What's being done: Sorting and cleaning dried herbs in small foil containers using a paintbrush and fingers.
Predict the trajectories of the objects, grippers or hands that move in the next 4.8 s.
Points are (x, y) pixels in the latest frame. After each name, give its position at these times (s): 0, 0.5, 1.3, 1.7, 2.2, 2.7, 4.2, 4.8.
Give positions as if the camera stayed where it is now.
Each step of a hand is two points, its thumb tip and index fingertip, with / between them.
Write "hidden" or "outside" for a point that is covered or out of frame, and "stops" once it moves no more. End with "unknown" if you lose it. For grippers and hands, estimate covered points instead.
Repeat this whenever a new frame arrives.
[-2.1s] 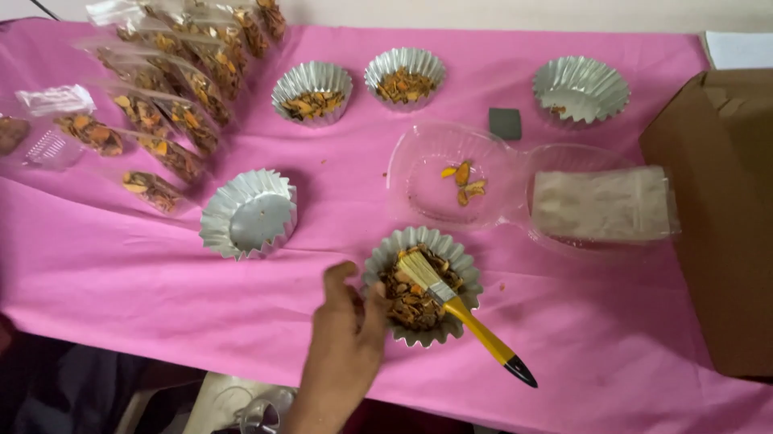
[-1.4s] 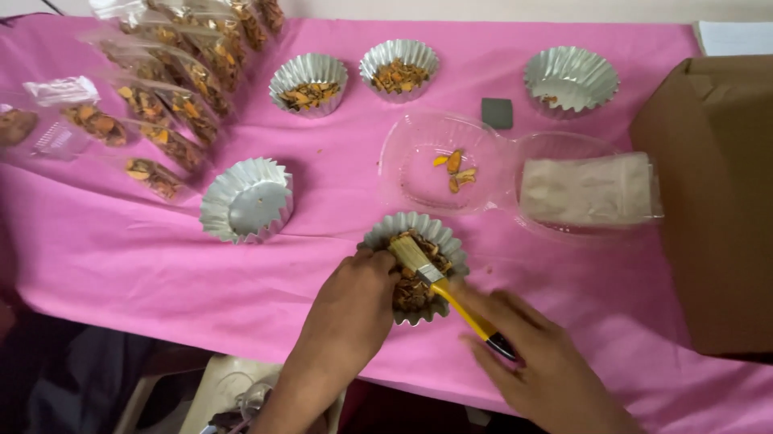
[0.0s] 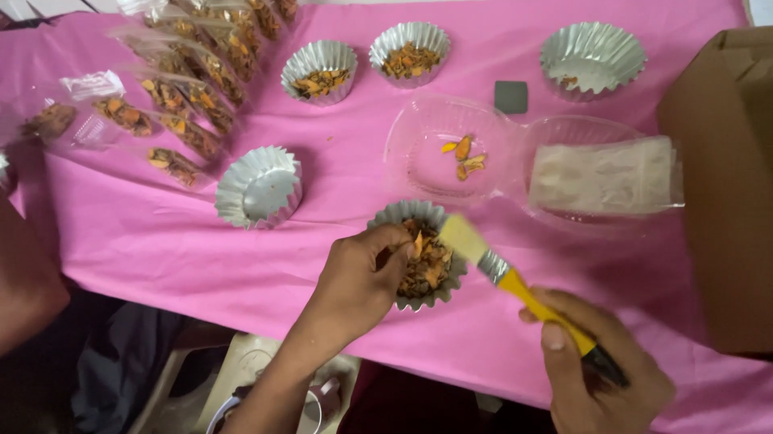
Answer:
yellow-handled paintbrush: (522, 292) (441, 302) (420, 261) (425, 263) (480, 290) (498, 288) (543, 318) (512, 318)
small orange dried herb slice: (418, 244) (416, 253) (413, 273) (404, 276) (392, 264) (394, 233) (471, 162) (471, 162)
left hand: (406, 251)/(415, 256) (387, 245)/(385, 261) (409, 279)/(400, 304) (384, 268)/(401, 300) (387, 271)/(371, 304) (386, 236)/(378, 264) (412, 273)/(410, 273) (397, 251)/(363, 274)
right hand: (547, 320)/(542, 290) (491, 326)/(487, 292) (412, 296)/(414, 274) (426, 296)/(426, 273) (483, 329)/(474, 290) (508, 327)/(499, 293) (563, 344)/(562, 314) (534, 340)/(534, 307)

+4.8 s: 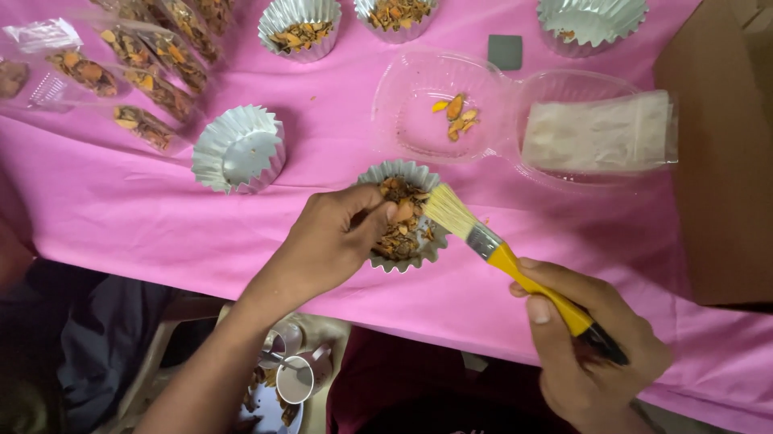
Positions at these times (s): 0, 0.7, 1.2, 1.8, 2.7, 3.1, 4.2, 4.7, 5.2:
yellow-handled paintbrush: (517, 270) (488, 244) (480, 238) (438, 201) (505, 244) (510, 247) (517, 260) (508, 259) (462, 268)
broad orange dried herb slice: (403, 211) (387, 197) (390, 192) (413, 231) (394, 193) (424, 96) (457, 141) stops
left hand: (393, 210)/(359, 234) (369, 194)/(350, 226) (375, 196)/(367, 223) (394, 229)/(384, 256) (376, 194)/(372, 224) (422, 104)/(404, 127) (351, 243)/(353, 252) (375, 236)/(390, 216) (381, 223)/(397, 191)
right hand: (536, 294)/(536, 261) (490, 284)/(483, 246) (481, 279)/(477, 244) (434, 236)/(422, 219) (506, 277)/(503, 245) (515, 274)/(518, 243) (528, 280)/(528, 253) (519, 280)/(518, 252) (488, 291)/(487, 266)

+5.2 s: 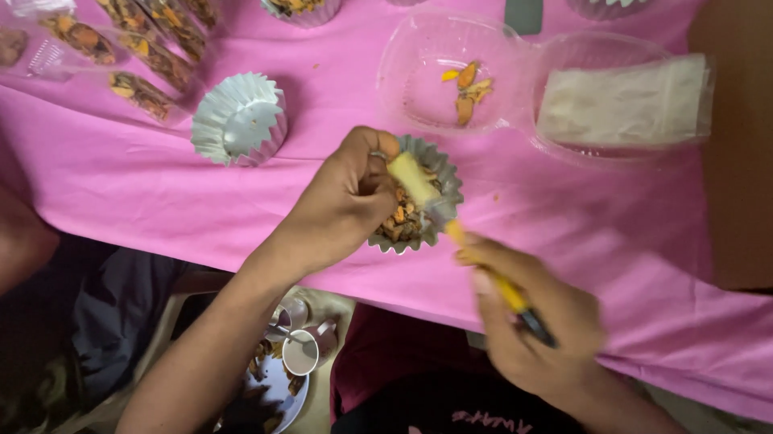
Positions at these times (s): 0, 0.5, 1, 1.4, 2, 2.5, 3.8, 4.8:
yellow-handled paintbrush: (467, 245) (466, 242) (464, 197) (465, 201) (566, 232) (543, 226) (533, 252) (482, 253)
thin curved dried herb slice: (389, 157) (403, 179) (419, 204) (432, 225) (408, 206) (411, 147) (451, 88) (451, 88)
pale orange dried herb chip: hidden hidden hidden hidden hidden hidden (389, 180) (403, 162)
left hand: (383, 197)/(401, 163) (384, 198)/(397, 149) (402, 236)/(429, 203) (407, 237)/(415, 193) (395, 214)/(390, 235) (407, 153)/(408, 165) (378, 187)/(375, 201) (399, 170)/(389, 189)
right hand: (494, 269)/(494, 243) (488, 271)/(486, 237) (457, 214)/(443, 202) (448, 219)/(453, 210) (570, 231)/(551, 201) (545, 248)/(534, 221) (543, 262)/(534, 238) (486, 259)/(479, 233)

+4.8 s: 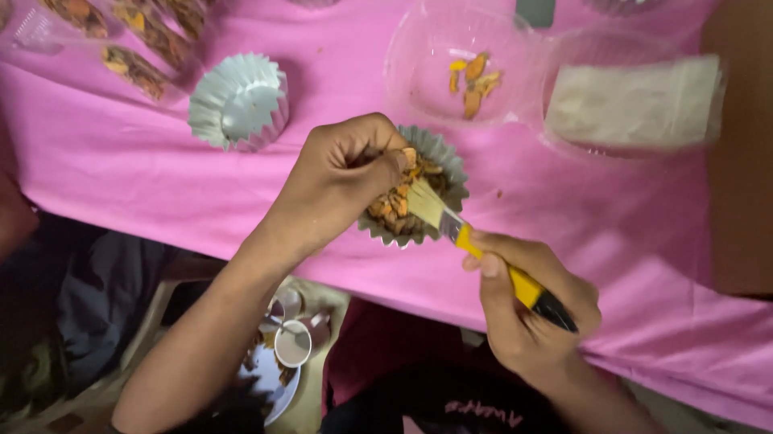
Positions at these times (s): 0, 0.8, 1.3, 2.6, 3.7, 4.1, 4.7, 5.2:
yellow-handled paintbrush: (486, 252) (536, 245) (543, 252) (542, 265) (539, 266) (539, 266) (526, 237) (510, 231)
pale orange dried herb chip: (408, 158) (442, 110) (469, 79) (469, 79) (469, 79) (469, 79) (469, 79) hidden
round orange dried herb slice: hidden hidden hidden hidden hidden (422, 161) (417, 173) (397, 181)
left hand: (403, 166)/(393, 184) (431, 116)/(438, 125) (406, 135)/(406, 147) (384, 185)/(404, 158) (410, 175)/(404, 180) (412, 159)/(404, 173) (409, 164)/(394, 190) (387, 173)/(369, 201)
right hand: (490, 259)/(483, 232) (553, 253)/(535, 236) (564, 264)/(545, 246) (569, 280)/(551, 259) (561, 276)/(542, 255) (560, 275)/(543, 254) (546, 254)/(534, 217) (498, 239)/(488, 211)

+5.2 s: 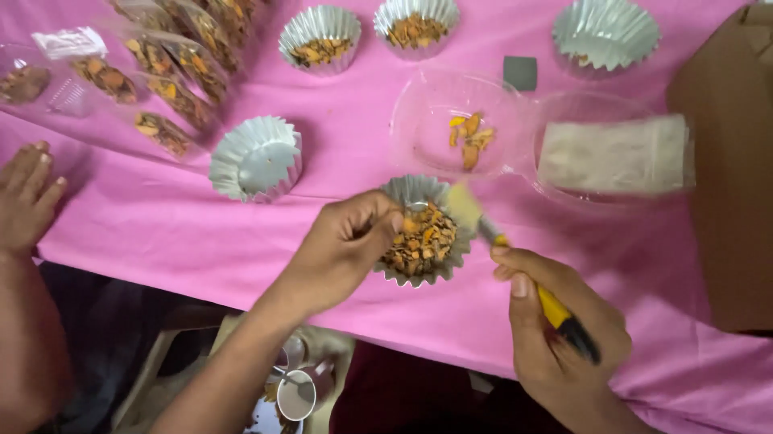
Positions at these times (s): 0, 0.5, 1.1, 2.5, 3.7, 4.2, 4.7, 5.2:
yellow-handled paintbrush: (517, 268) (460, 241) (527, 297) (514, 291) (523, 285) (539, 288) (570, 286) (568, 289)
round orange dried herb slice: (409, 224) (428, 251) (409, 217) (462, 238) (438, 133) (428, 140) stops
left hand: (400, 216)/(384, 243) (416, 255)/(410, 266) (404, 224)/(396, 242) (467, 250)/(458, 269) (441, 135)/(429, 143) (391, 249)/(406, 250) (460, 216)/(449, 232) (437, 220)/(421, 233)
right hand: (506, 275)/(495, 249) (442, 256)/(437, 240) (518, 306)/(497, 272) (508, 310)/(504, 272) (519, 307)/(517, 274) (546, 303)/(546, 280) (586, 306)/(595, 290) (585, 307)/(591, 289)

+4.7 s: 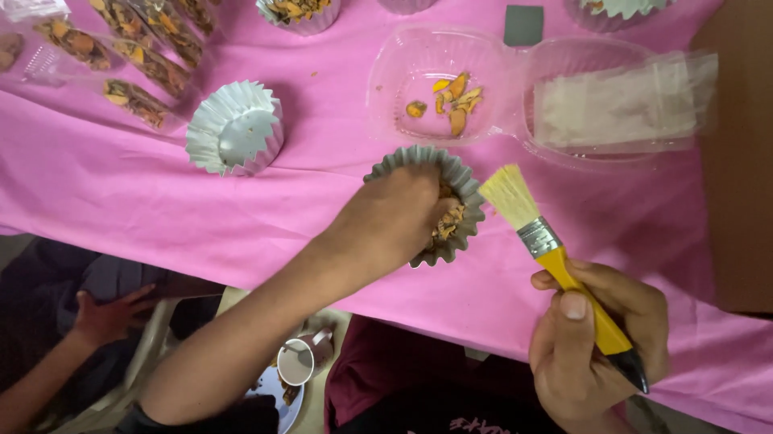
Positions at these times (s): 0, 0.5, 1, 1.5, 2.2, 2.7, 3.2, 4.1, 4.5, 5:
yellow-handled paintbrush: (562, 272) (559, 275) (557, 278) (537, 279) (536, 279) (535, 279) (533, 275) (501, 261) (497, 206) (456, 204)
small brownish dried herb piece: hidden hidden hidden hidden hidden hidden hidden (416, 184) (414, 186) (414, 212)
left hand: (447, 194)/(436, 210) (422, 198)/(404, 212) (413, 233)/(405, 237) (390, 201)/(376, 212) (399, 204)/(381, 222) (389, 218)/(411, 220) (401, 198)/(399, 215) (407, 187)/(415, 200) (405, 188)/(404, 207) (403, 211)/(392, 235)
right hand: (578, 294)/(589, 277) (575, 296)/(585, 276) (572, 298)/(581, 279) (550, 293)/(556, 270) (549, 295)/(553, 271) (549, 293)/(550, 270) (539, 285)/(539, 260) (496, 281)/(484, 245) (485, 230)/(469, 213) (441, 219)/(432, 207)

